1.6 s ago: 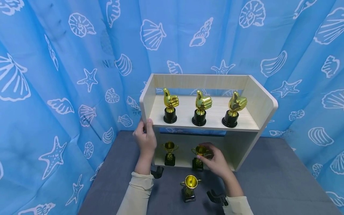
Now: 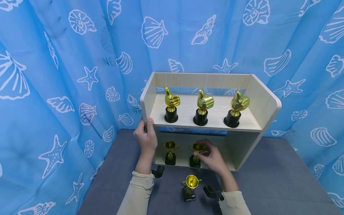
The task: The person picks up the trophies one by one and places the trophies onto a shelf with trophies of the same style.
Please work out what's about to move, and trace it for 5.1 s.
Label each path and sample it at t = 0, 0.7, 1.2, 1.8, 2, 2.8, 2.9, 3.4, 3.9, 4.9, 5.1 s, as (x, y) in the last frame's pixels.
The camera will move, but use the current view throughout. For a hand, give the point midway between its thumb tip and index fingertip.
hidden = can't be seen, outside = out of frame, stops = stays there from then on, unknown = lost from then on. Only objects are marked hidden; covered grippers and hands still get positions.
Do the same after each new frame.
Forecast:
right hand: (198, 148) (198, 148) (198, 148) (198, 148) (198, 148) (202, 149) (203, 149) (206, 151) (207, 152) (210, 152) (211, 152)

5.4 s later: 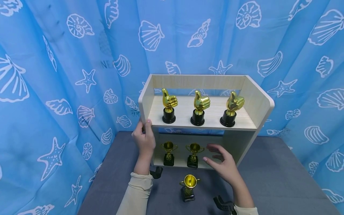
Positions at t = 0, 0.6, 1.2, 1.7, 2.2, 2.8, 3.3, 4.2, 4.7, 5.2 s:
right hand: (209, 152) (210, 153) (207, 155) (204, 158) (200, 163) (197, 167) (197, 169) (194, 175) (193, 178) (192, 183)

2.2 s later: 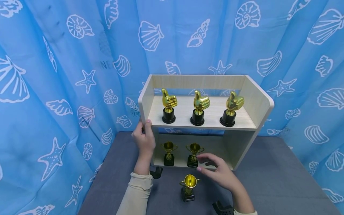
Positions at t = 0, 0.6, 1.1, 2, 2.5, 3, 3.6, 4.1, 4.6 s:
right hand: (200, 162) (197, 167) (197, 168) (194, 175) (193, 178) (192, 183) stops

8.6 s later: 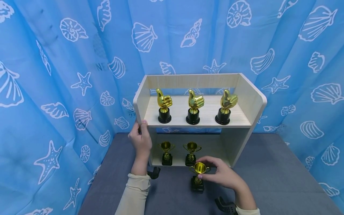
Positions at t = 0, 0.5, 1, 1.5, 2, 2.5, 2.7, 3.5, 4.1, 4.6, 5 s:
small gold cup trophy with black base: (198, 176) (198, 175) (199, 174) (201, 173) (202, 171) (204, 169) (205, 168) (208, 164) (209, 162) stops
right hand: (200, 169) (200, 168) (200, 167) (202, 165) (204, 164) (206, 162) (207, 160) (210, 156) (212, 154) (213, 153) (213, 151)

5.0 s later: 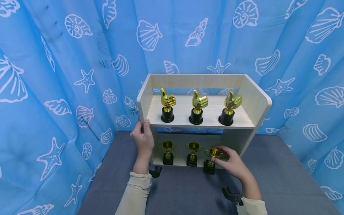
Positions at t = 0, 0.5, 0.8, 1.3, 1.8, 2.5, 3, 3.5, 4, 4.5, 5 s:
right hand: (215, 152) (216, 151) (216, 150) (216, 149) (216, 147) stops

